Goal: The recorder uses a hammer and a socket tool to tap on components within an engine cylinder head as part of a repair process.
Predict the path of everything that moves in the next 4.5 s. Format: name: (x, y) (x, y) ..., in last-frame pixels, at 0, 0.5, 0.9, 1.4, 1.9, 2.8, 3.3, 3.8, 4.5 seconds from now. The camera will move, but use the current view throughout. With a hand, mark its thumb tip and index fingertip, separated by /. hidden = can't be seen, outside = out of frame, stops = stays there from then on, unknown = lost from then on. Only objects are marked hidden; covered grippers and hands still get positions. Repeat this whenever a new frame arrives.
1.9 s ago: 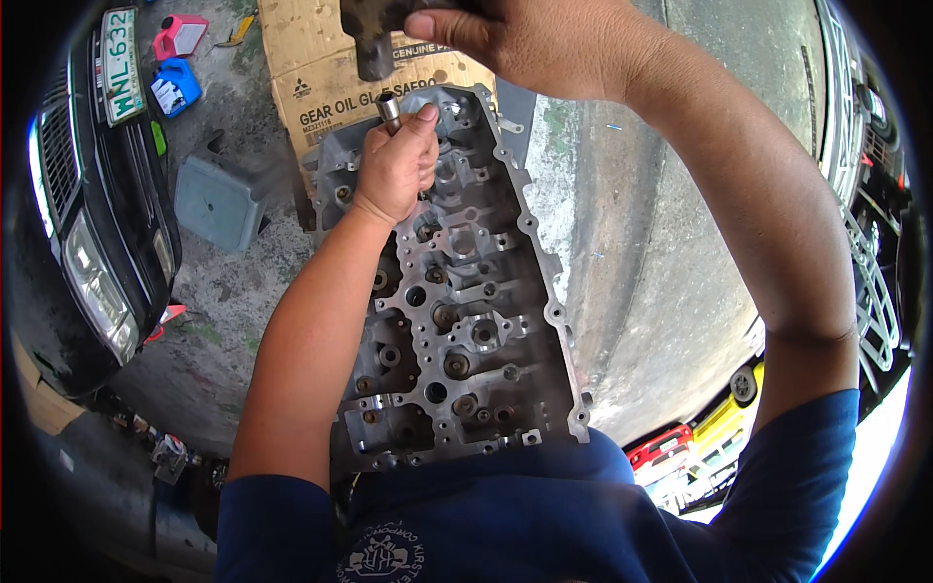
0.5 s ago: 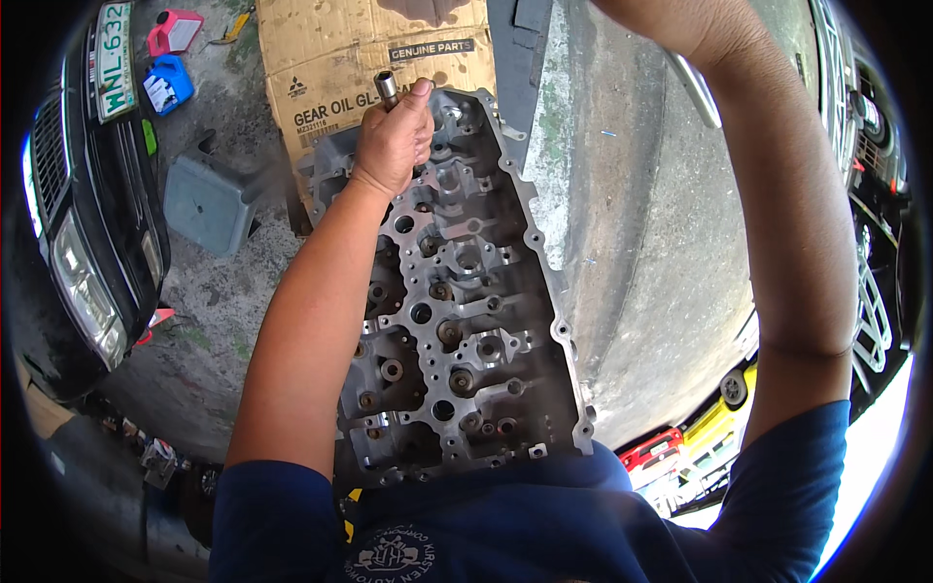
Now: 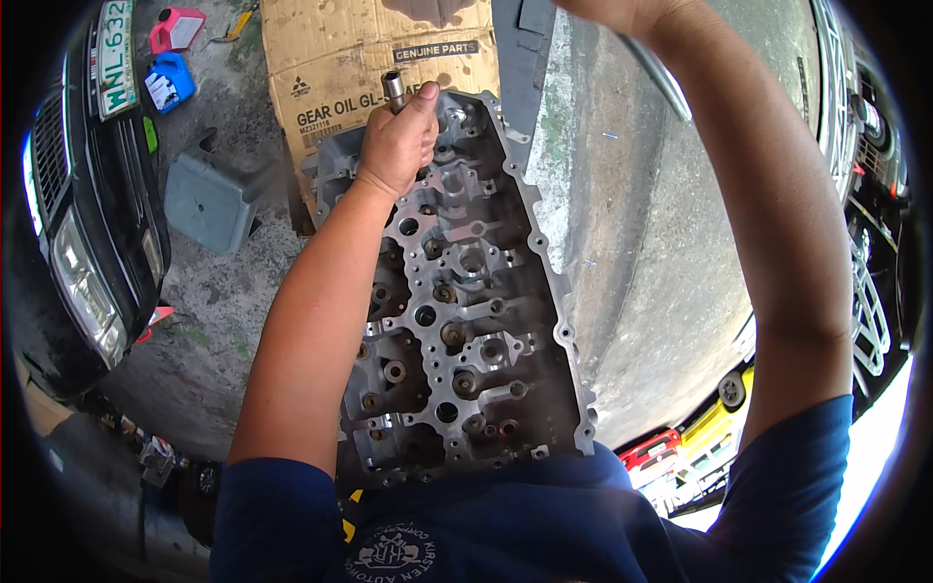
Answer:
claw hammer with metal handle: (663, 83) outside outside (401, 5) (539, 61) outside outside outside (493, 15)
long steel socket tool: (397, 96) (379, 77) (394, 77) (405, 83) (313, 81) (378, 70) (396, 69) (394, 71) (360, 89)
left hand: (425, 81)/(409, 133) (415, 61)/(398, 108) (427, 63)/(413, 108) (431, 68)/(413, 112) (330, 41)/(330, 79) (401, 53)/(396, 97) (423, 56)/(414, 99) (422, 60)/(415, 98) (386, 75)/(374, 119)
right hand: outside outside outside outside (540, 81)/(549, 94) (467, 7)/(490, 8) outside outside (488, 33)/(511, 43)

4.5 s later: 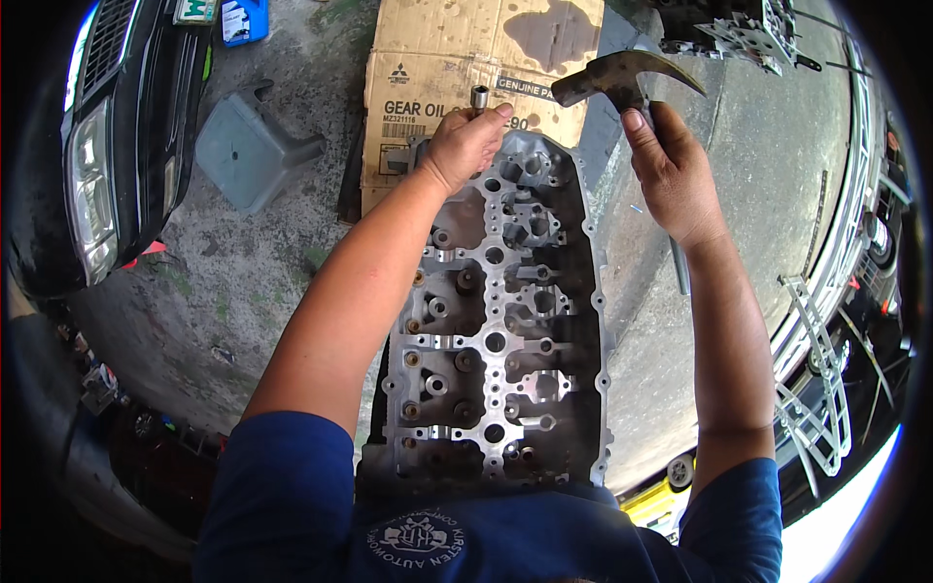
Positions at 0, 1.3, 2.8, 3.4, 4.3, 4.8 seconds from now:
claw hammer with metal handle: (631, 98) (638, 134) (574, 99) (582, 118) (589, 90) (549, 26)
long steel socket tool: (480, 106) (476, 104) (455, 124) (468, 121) (481, 107) (487, 109)
left hand: (509, 105)/(482, 140) (468, 75)/(472, 130) (488, 123)/(474, 166) (492, 145)/(479, 169) (509, 105)/(483, 139) (515, 110)/(491, 143)
right hand: (627, 115)/(630, 125) (634, 150)/(633, 162) (570, 113)/(584, 128) (580, 131)/(589, 142) (586, 104)/(592, 117) (543, 43)/(566, 48)

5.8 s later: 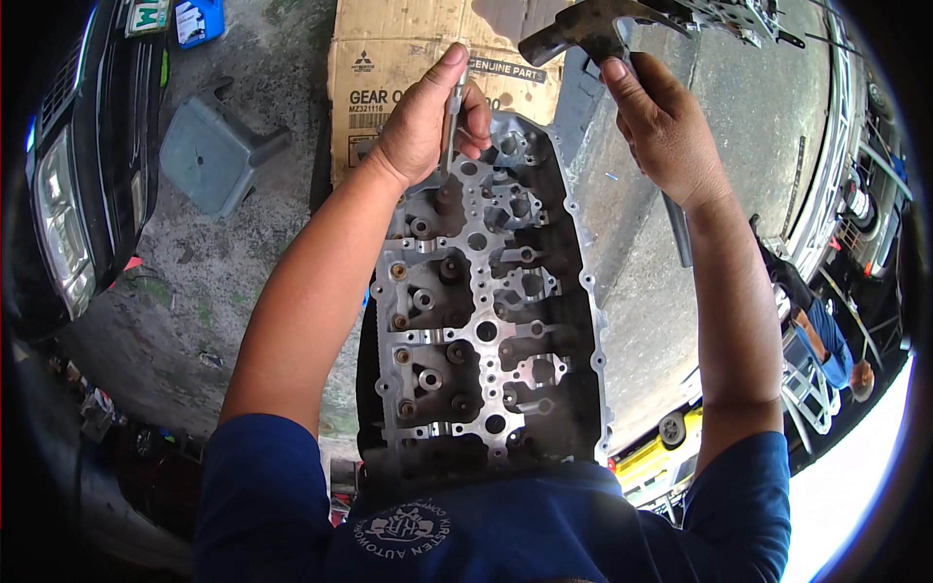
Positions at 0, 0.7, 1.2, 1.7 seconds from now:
claw hammer with metal handle: (611, 48) (556, 50) (497, 52) (680, 210)
left hand: (453, 48)/(458, 120) (490, 98)/(456, 131) (495, 108)/(479, 139) (491, 114)/(473, 145)
right hand: (605, 64)/(607, 70) (556, 69)/(570, 55) (509, 77)/(532, 66) outside/(579, 13)

